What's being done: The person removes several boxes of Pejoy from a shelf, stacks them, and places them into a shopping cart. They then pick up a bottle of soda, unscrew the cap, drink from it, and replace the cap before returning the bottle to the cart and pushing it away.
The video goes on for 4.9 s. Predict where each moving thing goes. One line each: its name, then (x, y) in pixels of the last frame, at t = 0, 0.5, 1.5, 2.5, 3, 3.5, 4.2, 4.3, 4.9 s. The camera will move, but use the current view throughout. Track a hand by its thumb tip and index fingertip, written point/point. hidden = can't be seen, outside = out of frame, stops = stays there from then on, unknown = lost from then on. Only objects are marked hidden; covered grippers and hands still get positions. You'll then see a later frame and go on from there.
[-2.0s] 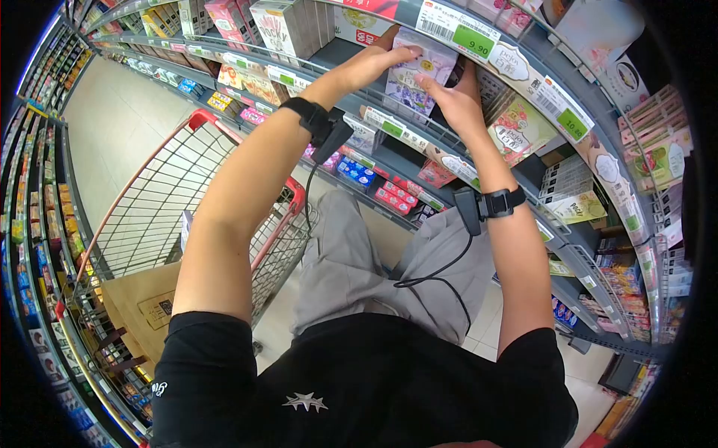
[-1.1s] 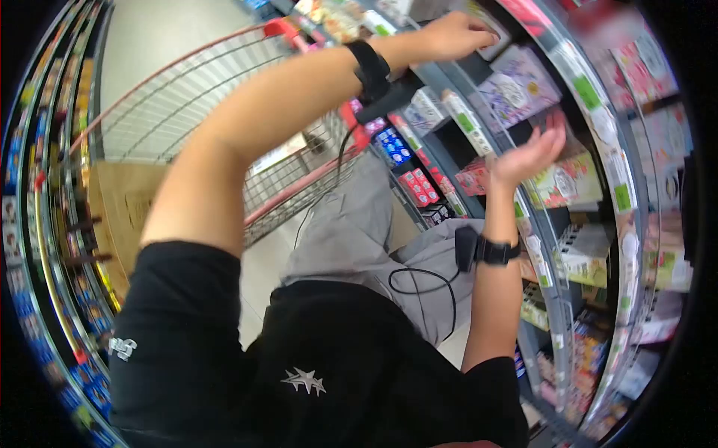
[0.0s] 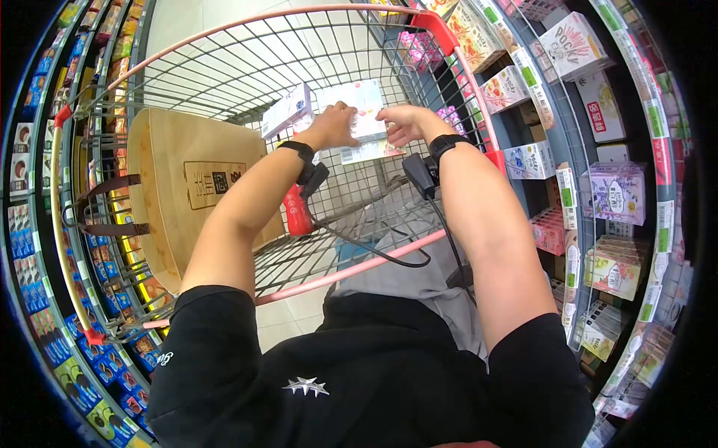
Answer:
light blue and pink Pejoy box: (355, 110) (369, 78) (664, 310) hidden (665, 310) (633, 315) (624, 385) (628, 382) (630, 368)
light blue and pink Pejoy box: hidden hidden hidden (661, 323) (657, 322) (634, 315) (625, 364) (631, 358) (635, 337)
left hand: (356, 146)/(353, 109) (376, 103)/(365, 73) (655, 316)/(668, 282) unknown
right hand: (373, 116)/(384, 123) (379, 89)/(384, 88) unknown

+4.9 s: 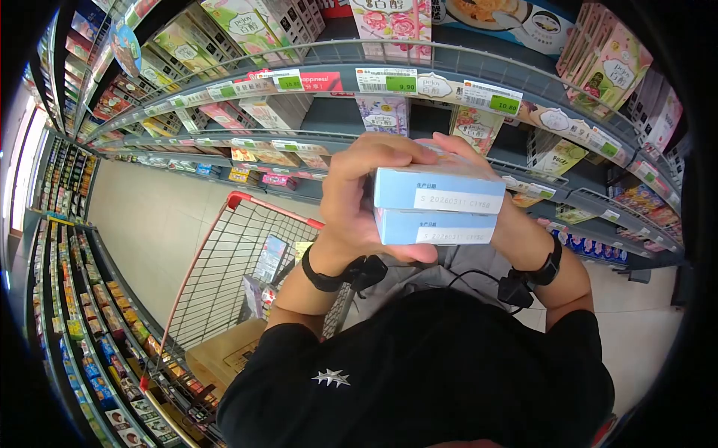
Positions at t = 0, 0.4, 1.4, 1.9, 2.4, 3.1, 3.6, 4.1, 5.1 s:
light blue and pink Pejoy box: (435, 226) (435, 219) (503, 25) outside hidden hidden hidden hidden hidden
light blue and pink Pejoy box: (439, 186) (443, 181) (581, 71) (509, 19) outside (506, 27) stops
yellow-green Pejoy box: (302, 258) (302, 258) (302, 258) (302, 258) (302, 258) (302, 258) (293, 249) (235, 230) (466, 175)
left hand: (436, 272)/(400, 155) (439, 264)/(411, 138) (533, 114)/(502, 16) (512, 22)/outside (513, 33)/(476, 1) (266, 244)/(268, 242) (304, 263)/(288, 253) (211, 239)/(248, 209) (464, 187)/(457, 141)
right hand: (445, 134)/(407, 153) (440, 136)/(406, 156) (595, 125)/(597, 63) (539, 39)/(541, 6) (520, 28)/(529, 12) (225, 244)/(229, 248) (253, 229)/(256, 231) (229, 216)/(230, 208) (658, 125)/(671, 110)

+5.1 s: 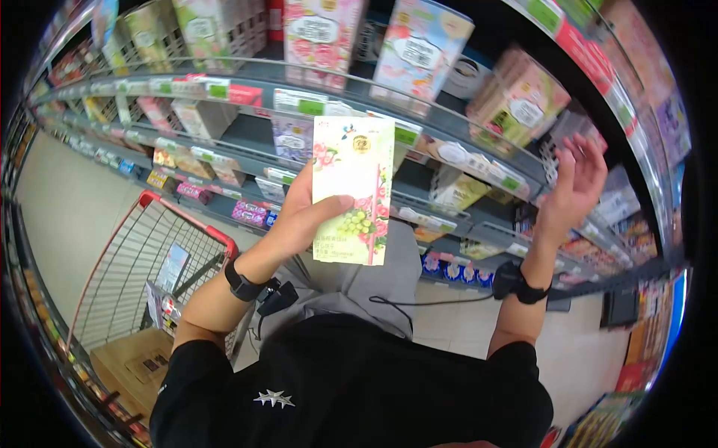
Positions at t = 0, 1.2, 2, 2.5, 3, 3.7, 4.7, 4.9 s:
yellow-green Pejoy box: (352, 190) (300, 223) (283, 209) (280, 214) (277, 215) (283, 214) stops
stack of yellow-green Pejoy boxes: (376, 159) (376, 159) (378, 164) (359, 213) (344, 229) (339, 244) stops
left hand: (347, 199)/(348, 160) (317, 232)/(316, 199) (283, 196)/(292, 177) (283, 197)/(297, 185) (282, 198)/(296, 184) (284, 196)/(298, 183) stops
right hand: (561, 152)/(580, 138) (381, 163)/(393, 140) (409, 139)/(389, 140) (391, 184)/(365, 188) (374, 199)/(342, 206) (360, 211)/(333, 222) (354, 212)/(326, 224) (354, 212)/(325, 223)

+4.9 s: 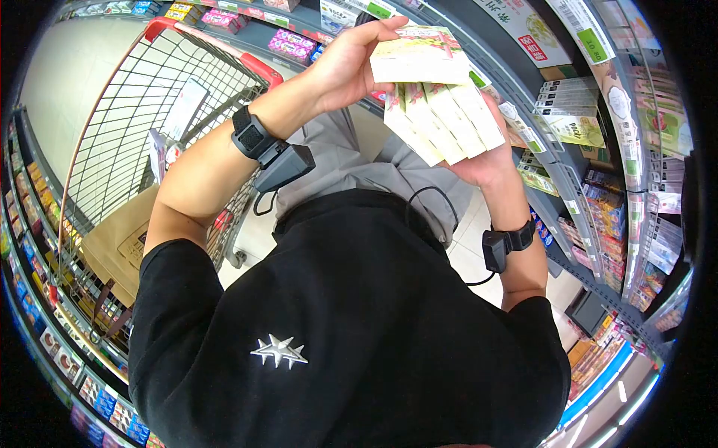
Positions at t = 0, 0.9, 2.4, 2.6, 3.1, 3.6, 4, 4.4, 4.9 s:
yellow-green Pejoy box: (420, 56) (419, 57) (418, 57) (417, 58) (457, 101) (494, 148) (499, 184) (486, 185) (489, 192)
stack of yellow-green Pejoy boxes: (444, 121) (443, 122) (439, 121) (439, 122) (496, 107) (527, 146) (529, 156) (515, 163) (511, 159)
left hand: (392, 31)/(410, 23) (392, 33)/(410, 23) (391, 33)/(409, 24) (391, 33)/(410, 24) (456, 98)/(436, 16) (503, 169)/(502, 143) (491, 202)/(515, 135) (479, 203)/(520, 135) (516, 151)/(513, 115)
right hand: (480, 87)/(432, 84) (477, 87)/(429, 82) (473, 89)/(426, 85) (470, 90)/(425, 85) (489, 115)/(470, 98) (515, 175)/(530, 139) (487, 206)/(541, 163) (472, 209)/(521, 159) (475, 204)/(523, 162)

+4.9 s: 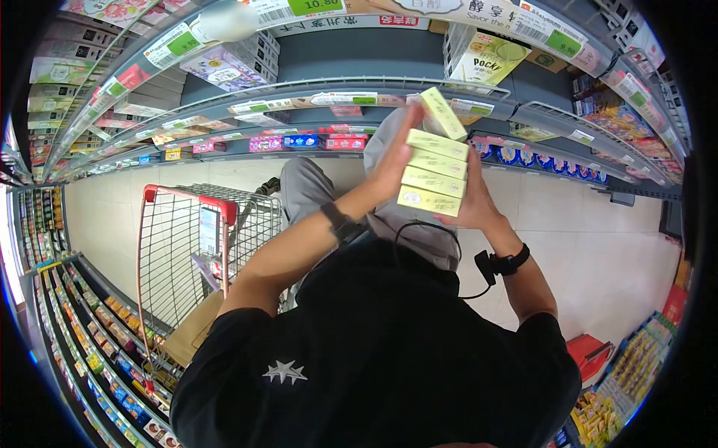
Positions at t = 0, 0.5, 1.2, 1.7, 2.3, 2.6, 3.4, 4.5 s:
yellow-green Pejoy box: (429, 202) (442, 204) (432, 213) (447, 214) (454, 222) (467, 214) (372, 160) (350, 49)
stack of yellow-green Pejoy boxes: (438, 151) (456, 159) (441, 166) (453, 165) (458, 176) (461, 171) (372, 85) (358, 19)
left hand: (408, 152)/(414, 105) (409, 131)/(429, 116) (400, 153)/(420, 115) (415, 170)/(427, 117) (422, 231)/(431, 133) (426, 218)/(420, 138) (326, 114)/(295, 46) (275, 6)/outside
right hand: (433, 217)/(462, 142) (435, 218)/(444, 160) (455, 227)/(473, 138) (469, 227)/(481, 144) (449, 228)/(482, 141) (454, 219)/(458, 159) (377, 105)/(371, 35) outside

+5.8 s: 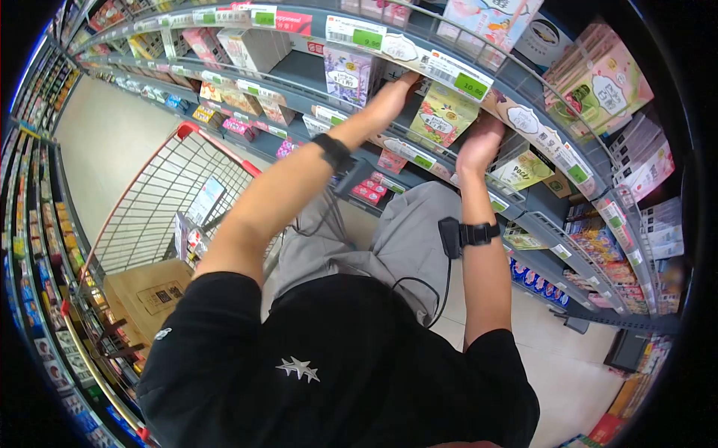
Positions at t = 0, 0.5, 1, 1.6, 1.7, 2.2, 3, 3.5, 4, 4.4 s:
stack of purple Pejoy boxes: (351, 75) (351, 75) (351, 75) (351, 75) (351, 75) (351, 75) (351, 75) (343, 59) (331, 65) (276, 114)
purple blueberry Pejoy box: (182, 235) (182, 235) (180, 235) (163, 195) (152, 181) (290, 126) (318, 125) (319, 127) (327, 174) (313, 189)
left hand: (415, 75)/(428, 80) (140, 134)/(156, 126) (189, 224)/(178, 212) (140, 184)/(140, 169) (134, 170)/(134, 154) (277, 135)/(285, 115) (311, 126)/(316, 119) (310, 132)/(316, 116) (293, 183)/(306, 156) (272, 211)/(278, 178)
right hand: (500, 117)/(488, 98) (229, 165)/(225, 167) (179, 182)/(179, 188) (159, 200)/(161, 193) (146, 185)/(147, 176) (289, 135)/(289, 119) (347, 76)/(390, 49) (341, 81)/(377, 42) (334, 91)/(360, 47) (307, 146)/(301, 75)

